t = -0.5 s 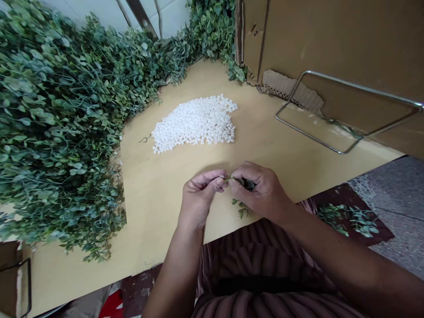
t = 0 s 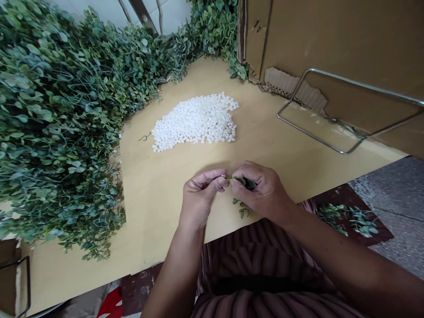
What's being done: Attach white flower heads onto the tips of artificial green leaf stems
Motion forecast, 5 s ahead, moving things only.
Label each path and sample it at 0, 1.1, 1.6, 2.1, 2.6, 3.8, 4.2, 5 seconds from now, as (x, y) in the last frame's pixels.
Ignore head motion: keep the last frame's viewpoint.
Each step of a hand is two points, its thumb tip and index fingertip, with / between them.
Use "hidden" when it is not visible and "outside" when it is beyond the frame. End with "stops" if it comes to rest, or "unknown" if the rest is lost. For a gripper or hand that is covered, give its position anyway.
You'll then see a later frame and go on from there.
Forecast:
green leaf sprig: (243, 191) (248, 179) (232, 176) (237, 177) (241, 174) (249, 178) stops
small white flower head: (226, 178) (241, 155) (225, 160) (227, 159) (232, 155) (237, 158) (237, 158) (241, 160)
left hand: (231, 179)/(225, 172) (244, 193)/(241, 182) (224, 178)/(217, 176) (214, 156)/(211, 154) (190, 139)/(195, 140) (234, 171)/(229, 166) (232, 174)/(229, 167) (234, 171)/(228, 168)
right hand: (234, 180)/(240, 191) (242, 161)/(243, 168) (227, 183)/(232, 181) (234, 177)/(238, 184) (237, 171)/(241, 181) (240, 173)/(240, 180) (239, 174)/(239, 179) (241, 174)/(245, 182)

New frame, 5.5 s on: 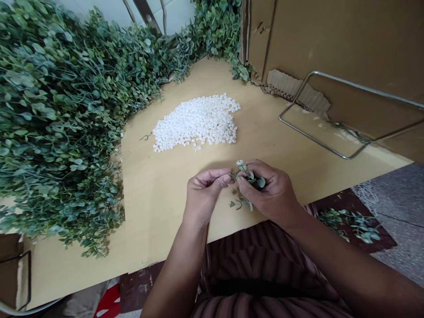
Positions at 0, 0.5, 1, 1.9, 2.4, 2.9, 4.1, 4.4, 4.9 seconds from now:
green leaf sprig: (246, 184) (248, 184) (247, 183) (245, 183) (245, 177) (251, 170) (237, 196) (238, 199) (246, 210)
small white flower head: (239, 163) (241, 162) (240, 160) (238, 163) (243, 153) (256, 143) (226, 201) (236, 212) (256, 234)
small white flower head: (231, 174) (234, 176) (231, 175) (233, 175) (233, 165) (239, 161) hidden hidden hidden
left hand: (237, 176)/(231, 172) (240, 177)/(234, 174) (235, 176)/(233, 172) (238, 177)/(233, 175) (229, 176)/(228, 167) (234, 190)/(233, 183) (196, 148)/(204, 145) (200, 151)/(201, 150) (231, 176)/(224, 172)
right hand: (239, 178)/(240, 185) (239, 178)/(241, 187) (238, 177)/(243, 187) (238, 177)/(241, 188) (237, 171)/(240, 180) (238, 165)/(242, 166) (230, 174)/(227, 177) (231, 175)/(229, 180) (234, 181)/(239, 192)

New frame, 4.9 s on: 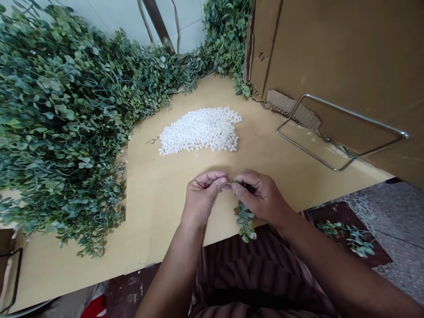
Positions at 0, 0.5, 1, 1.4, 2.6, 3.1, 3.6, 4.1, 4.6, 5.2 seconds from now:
green leaf sprig: hidden hidden hidden hidden (117, 181) (118, 187) (88, 175) (224, 191) (222, 191) (227, 198)
left hand: (232, 179)/(226, 176) (234, 181)/(230, 176) (236, 182)/(230, 176) (238, 183)/(232, 178) (118, 187)/(115, 177) (119, 183)/(123, 180) (83, 148)/(88, 145) (214, 206)/(225, 205) (201, 207)/(212, 204) (159, 163)/(162, 156)

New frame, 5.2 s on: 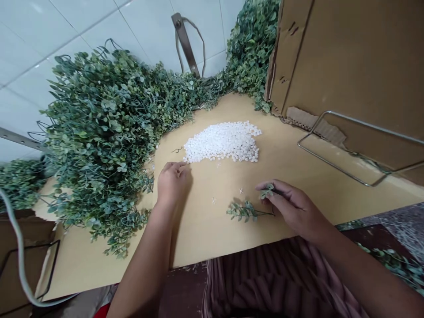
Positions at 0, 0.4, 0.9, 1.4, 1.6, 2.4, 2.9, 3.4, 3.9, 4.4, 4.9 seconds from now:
green leaf sprig: (252, 206) (251, 204) (247, 207) (251, 209) (252, 210) (251, 210) (253, 211) (254, 211) (261, 203) (249, 193) (266, 192)
small white flower head: hidden (187, 163) (240, 190) (244, 194) (246, 194) (250, 197) (252, 193) (255, 190) (257, 187) (242, 194) (296, 177)
left hand: (185, 170)/(187, 164) (186, 163)/(187, 163) (246, 194)/(240, 186) (251, 197)/(243, 193) (252, 198)/(244, 193) (254, 197)/(248, 193) (259, 199)/(251, 195) (258, 199)/(253, 196) (244, 214)/(245, 202) (248, 198)/(246, 201) (255, 213)/(251, 194)
right hand: (265, 193)/(256, 193) (258, 190)/(266, 205) (252, 195)/(250, 202) (251, 195)/(252, 202) (253, 196)/(253, 202) (254, 197)/(260, 207) (255, 198)/(258, 207) (254, 197)/(255, 205) (260, 188)/(260, 191) (249, 211)/(246, 208) (256, 199)/(255, 203)

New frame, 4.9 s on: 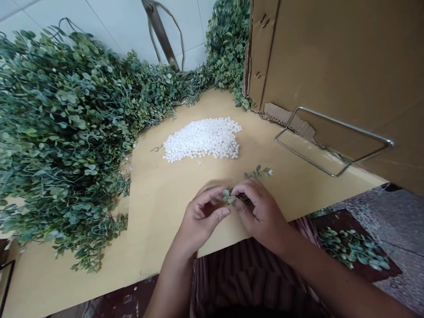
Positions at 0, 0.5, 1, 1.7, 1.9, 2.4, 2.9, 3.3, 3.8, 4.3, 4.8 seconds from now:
green leaf sprig: (242, 188) (237, 191) (230, 197) (242, 204) (242, 204) (239, 202) (261, 185) (272, 188) (268, 197) (247, 212) (240, 211)
small white flower head: (270, 171) (257, 174) hidden hidden hidden hidden (294, 178) (310, 179) hidden hidden hidden
small white flower head: hidden hidden hidden hidden (191, 152) (199, 168) hidden hidden hidden hidden (230, 188)
left hand: (232, 210)/(228, 191) (229, 193)/(222, 196) (227, 199)/(217, 207) (191, 158)/(196, 157) (189, 154)/(190, 157) (203, 170)/(200, 168) (224, 203)/(233, 201) (217, 172)/(223, 172) (214, 183)/(223, 183) (233, 187)/(233, 182) (231, 190)/(230, 185)
right hand: (234, 196)/(233, 200) (225, 204)/(230, 193) (245, 178)/(241, 191) (232, 192)/(235, 199) (233, 190)/(234, 199) (229, 189)/(232, 196) (271, 172)/(272, 177) (281, 170)/(278, 175) (269, 175)/(267, 184) (239, 195)/(237, 200) (233, 194)/(233, 202)

